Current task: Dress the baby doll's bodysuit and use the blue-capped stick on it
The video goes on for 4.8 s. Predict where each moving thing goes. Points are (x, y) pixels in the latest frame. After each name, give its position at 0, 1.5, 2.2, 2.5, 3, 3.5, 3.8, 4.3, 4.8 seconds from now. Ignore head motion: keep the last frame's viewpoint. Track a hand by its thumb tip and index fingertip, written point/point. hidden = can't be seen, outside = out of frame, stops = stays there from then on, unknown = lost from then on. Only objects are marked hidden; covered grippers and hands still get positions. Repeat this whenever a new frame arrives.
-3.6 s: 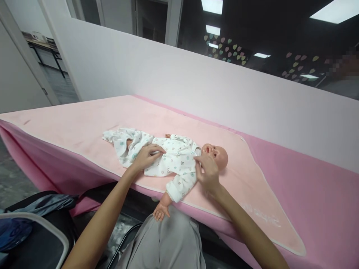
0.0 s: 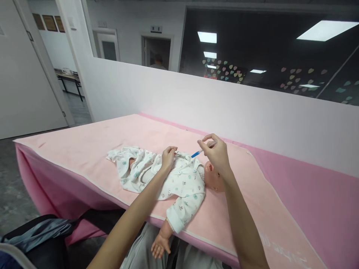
blue-capped thermometer stick: (203, 150) (211, 192) (227, 202) (228, 197) (226, 197) (214, 198) (233, 149) (202, 144) (209, 145)
left hand: (175, 149)/(178, 149) (184, 156)/(187, 156) (204, 196)/(207, 196) (204, 195)/(207, 197) (205, 192)/(208, 195) (184, 151)/(186, 153) stops
right hand: (199, 140)/(203, 145) (202, 147)/(204, 149) (237, 211)/(235, 208) (238, 205)/(237, 201) (234, 195)/(233, 197) (214, 186)/(219, 199) (230, 147)/(222, 155) (200, 137)/(207, 142) (204, 136)/(214, 142)

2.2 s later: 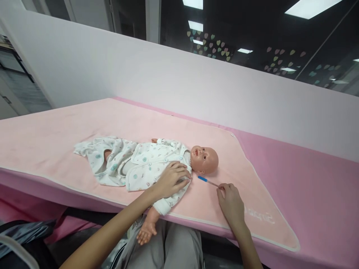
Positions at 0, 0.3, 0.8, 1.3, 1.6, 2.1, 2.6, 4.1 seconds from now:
blue-capped thermometer stick: (211, 183) (212, 179) (210, 180) (199, 182) (217, 134) (185, 130) (193, 131) (202, 185)
white patterned baby bodysuit: (143, 164) (142, 165) (143, 165) (140, 164) (138, 165) (139, 165) (141, 166) (135, 164)
left hand: (189, 181)/(192, 181) (189, 181)/(192, 182) (190, 178)/(193, 180) (167, 139)/(170, 141) (166, 139)/(169, 141) (165, 138)/(168, 139) (166, 138)/(169, 139) (178, 160)/(179, 159)
right hand: (220, 190)/(218, 188) (221, 184)/(220, 181) (217, 177)/(217, 179) (199, 171)/(203, 182) (213, 132)/(205, 141) (182, 122)/(190, 128) (187, 121)/(198, 127) (181, 162)/(176, 154)

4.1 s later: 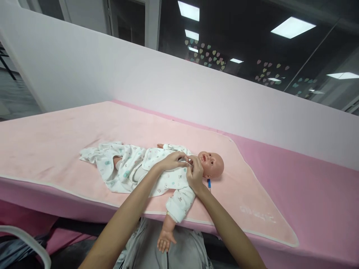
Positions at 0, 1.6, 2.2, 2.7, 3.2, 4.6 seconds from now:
white patterned baby bodysuit: (150, 170) (153, 170) (154, 171) (156, 171) stops
left hand: (189, 165)/(189, 164) (188, 159)/(188, 147) (187, 159)/(187, 148) (188, 159)/(188, 154) (176, 168)/(177, 166) (174, 162)/(175, 164)
right hand: (192, 167)/(187, 159) (190, 162)/(189, 158) (189, 162)/(192, 153) (190, 162)/(187, 160) (192, 165)/(188, 162) (185, 163)/(182, 161)

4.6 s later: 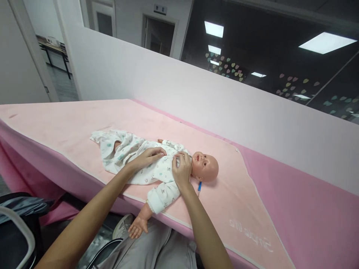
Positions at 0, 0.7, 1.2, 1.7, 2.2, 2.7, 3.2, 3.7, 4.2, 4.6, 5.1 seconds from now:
left hand: (165, 154)/(167, 157) (166, 159)/(169, 157) (165, 160)/(164, 160) (165, 161)/(164, 163) (165, 162)/(165, 162) (165, 163)/(164, 162) (165, 163)/(166, 159) (165, 160)/(167, 159) (167, 162)/(169, 160) (166, 160)/(168, 159) (164, 158)/(166, 159)

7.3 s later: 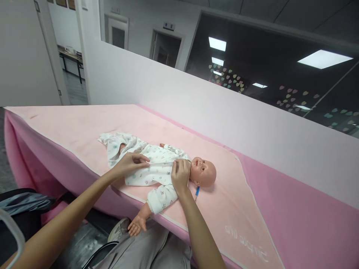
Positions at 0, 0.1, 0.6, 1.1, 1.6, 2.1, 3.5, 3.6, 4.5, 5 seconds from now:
blue-capped thermometer stick: (196, 197) (196, 197) (195, 202) (194, 208) hidden hidden hidden hidden hidden hidden
left hand: (150, 163)/(149, 163) (149, 163)/(149, 163) (183, 166)/(186, 162) (181, 157)/(183, 158) (178, 146)/(178, 145) (173, 143)/(174, 142) (175, 149)/(165, 152) stops
right hand: (177, 163)/(174, 164) (176, 163)/(174, 164) (190, 183)/(188, 182) (202, 217)/(202, 214) (187, 152)/(185, 152) (178, 155)/(177, 158) (217, 162)/(207, 162) (214, 162)/(205, 164) (213, 163)/(206, 163) (212, 164)/(211, 160)

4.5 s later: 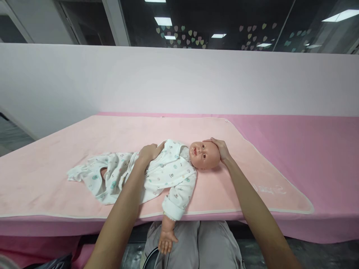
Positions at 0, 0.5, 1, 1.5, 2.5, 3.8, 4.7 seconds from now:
blue-capped thermometer stick: hidden hidden hidden hidden (173, 140) (165, 132) (166, 133)
left hand: (165, 142)/(158, 150) (165, 143)/(158, 151) (165, 142)/(158, 150) (171, 144)/(172, 140) unknown
right hand: (211, 138)/(204, 141) (211, 139)/(207, 135) (211, 139)/(205, 141) (211, 140)/(208, 141) (178, 134)/(182, 136) (179, 129)/(178, 126) (184, 133)/(181, 131)

